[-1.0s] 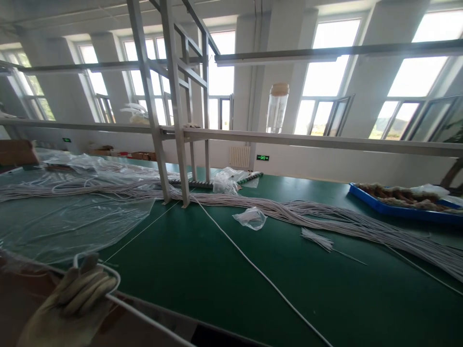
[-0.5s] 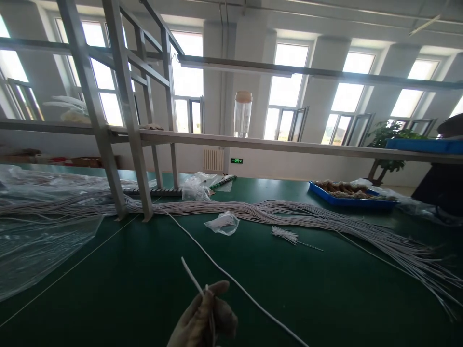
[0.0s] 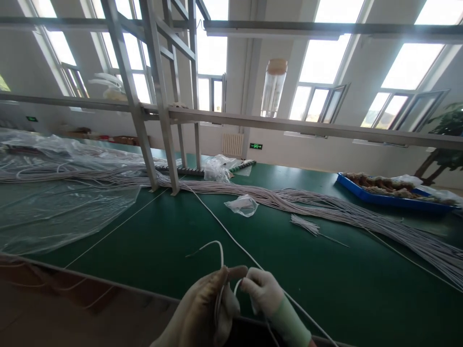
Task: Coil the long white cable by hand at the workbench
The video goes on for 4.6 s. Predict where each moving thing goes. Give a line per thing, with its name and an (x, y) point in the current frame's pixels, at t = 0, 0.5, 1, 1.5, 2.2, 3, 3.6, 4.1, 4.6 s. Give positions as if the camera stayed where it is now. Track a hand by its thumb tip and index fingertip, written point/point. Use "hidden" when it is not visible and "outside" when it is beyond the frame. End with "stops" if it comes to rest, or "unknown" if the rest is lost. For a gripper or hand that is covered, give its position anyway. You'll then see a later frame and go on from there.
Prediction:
long white cable: (226, 289) (224, 278) (231, 294) (205, 264) (203, 258) (205, 266) (220, 258) (223, 268) (226, 280)
left hand: (231, 286)/(235, 275) (217, 255)/(235, 255) (245, 285)/(247, 298) (204, 242)/(221, 242) (192, 238)/(211, 239) (199, 246)/(218, 250) (229, 271)/(228, 270) unknown
right hand: (237, 276)/(247, 288) (231, 299)/(231, 319) (238, 255)/(243, 268) (229, 295)/(233, 316) unknown

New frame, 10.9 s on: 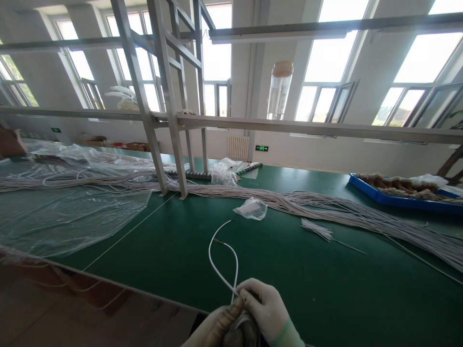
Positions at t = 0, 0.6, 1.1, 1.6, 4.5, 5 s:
long white cable: (242, 323) (239, 320) (244, 312) (247, 318) (249, 309) (252, 311)
right hand: (242, 294)/(234, 299) (247, 299)/(236, 292) (250, 294)/(253, 276) (259, 283)/(244, 281) (258, 291)/(250, 285) (252, 297)/(249, 269)

